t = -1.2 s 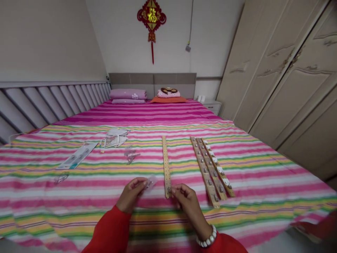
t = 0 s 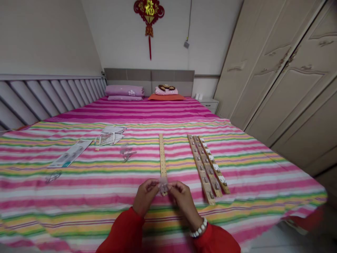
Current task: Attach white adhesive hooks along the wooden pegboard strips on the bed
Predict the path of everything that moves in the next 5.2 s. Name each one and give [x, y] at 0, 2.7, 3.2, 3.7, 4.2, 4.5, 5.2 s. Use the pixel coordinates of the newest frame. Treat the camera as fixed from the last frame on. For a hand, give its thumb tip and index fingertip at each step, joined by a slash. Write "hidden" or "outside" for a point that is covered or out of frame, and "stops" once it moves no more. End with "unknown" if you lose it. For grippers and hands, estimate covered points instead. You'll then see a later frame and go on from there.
clear adhesive hook: [164, 187] [164, 175] stops
clear adhesive hook: hidden hidden hidden hidden [130, 159] [139, 156] [161, 167]
left hand: [162, 184]/[160, 182] [168, 170]/[161, 173] [158, 165]/[155, 169] [125, 162]/[124, 163] [127, 159]/[125, 159] [136, 159]/[133, 157] [161, 173]/[156, 172]
right hand: [167, 185]/[168, 187] [163, 176]/[170, 172] [169, 173]/[171, 174] [170, 172]/[171, 175] [170, 173]/[171, 175] [171, 172]/[172, 174] [166, 170]/[166, 170]

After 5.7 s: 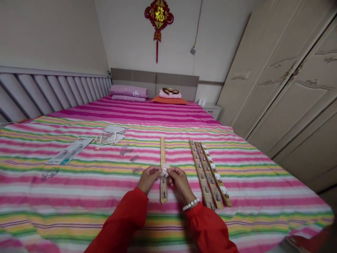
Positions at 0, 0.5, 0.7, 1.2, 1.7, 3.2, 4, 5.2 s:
clear adhesive hook: [137, 170] [137, 170] [137, 170] [137, 170] [137, 170] [137, 170] [132, 171] [154, 171]
left hand: [164, 170]/[161, 171] [164, 167]/[161, 168] [164, 168]/[161, 169] [163, 168]/[160, 169] [161, 169]/[159, 168] [164, 164]/[162, 168] [135, 170]/[131, 170] [154, 173]/[150, 173]

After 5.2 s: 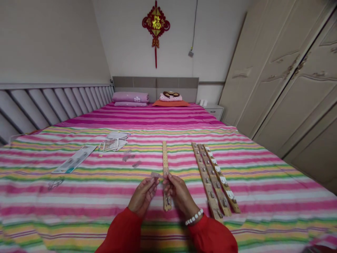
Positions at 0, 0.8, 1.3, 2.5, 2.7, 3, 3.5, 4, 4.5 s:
clear adhesive hook: [156, 176] [161, 184] [161, 186] [162, 183] [162, 183] [164, 180] [165, 164] stops
left hand: [156, 179]/[152, 179] [158, 188]/[156, 181] [161, 188]/[158, 184] [162, 189]/[160, 185] [161, 190]/[161, 187] [163, 187]/[162, 182] [166, 165]/[163, 167] stops
right hand: [169, 174]/[165, 177] [167, 184]/[168, 178] [165, 182]/[165, 178] [167, 180]/[167, 176] [166, 179]/[167, 178] [167, 175]/[168, 173] [167, 160]/[169, 160] stops

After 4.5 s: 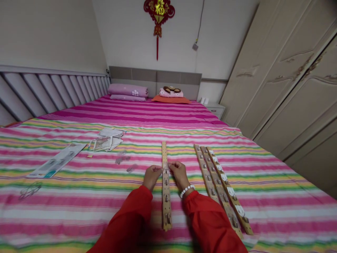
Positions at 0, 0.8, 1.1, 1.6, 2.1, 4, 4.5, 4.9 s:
wooden pegboard strip: [166, 180] [166, 180] [166, 180] [166, 180] [166, 180] [164, 181] [164, 189] [164, 190]
clear adhesive hook: [165, 169] [165, 170] [165, 170] [164, 170] [164, 171] [165, 178] stops
right hand: [169, 164]/[169, 165] [166, 165]/[169, 166] [162, 165]/[169, 165] [161, 164]/[167, 165] [163, 161]/[171, 165] [170, 163]/[166, 173] [169, 172]/[167, 181] [173, 176]/[170, 178]

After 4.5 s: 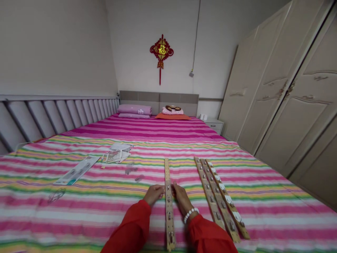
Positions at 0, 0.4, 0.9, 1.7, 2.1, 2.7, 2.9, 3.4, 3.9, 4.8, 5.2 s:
clear adhesive hook: [139, 179] [139, 179] [147, 175] [164, 188] [165, 184] [168, 176] [167, 176] [168, 172] [169, 175] [168, 177] [168, 178]
left hand: [166, 186]/[163, 190] [137, 179]/[135, 179] [145, 178]/[143, 178] [161, 186]/[160, 183] [166, 187]/[163, 186] [165, 172]/[165, 174] [168, 174]/[166, 174] [168, 171]/[166, 172] [166, 175]/[165, 176] [166, 178]/[163, 177] [167, 180]/[162, 178]
right hand: [172, 181]/[171, 189] [176, 184]/[173, 187] [176, 182]/[176, 187] [169, 190]/[169, 183] [171, 186]/[171, 183] [172, 172]/[171, 172] [170, 169]/[170, 168] [170, 168]/[172, 168] [171, 171]/[171, 173] [169, 173]/[171, 174] [167, 174]/[171, 174]

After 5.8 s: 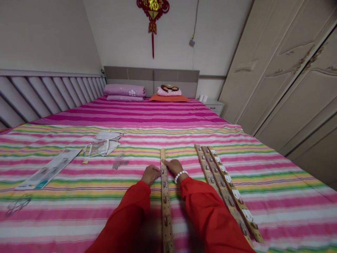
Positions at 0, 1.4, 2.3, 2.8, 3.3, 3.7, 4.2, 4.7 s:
clear adhesive hook: [164, 170] [163, 171] [164, 181] stops
clear adhesive hook: hidden hidden [114, 168] [115, 166] [120, 166] [150, 180] [164, 173] [164, 169]
right hand: [161, 162]/[168, 166] [167, 158]/[168, 165] [167, 176]/[170, 185] [169, 174]/[169, 181] [170, 175]/[169, 178] [171, 174]/[172, 177] [166, 172]/[168, 172] [167, 168]/[169, 169]

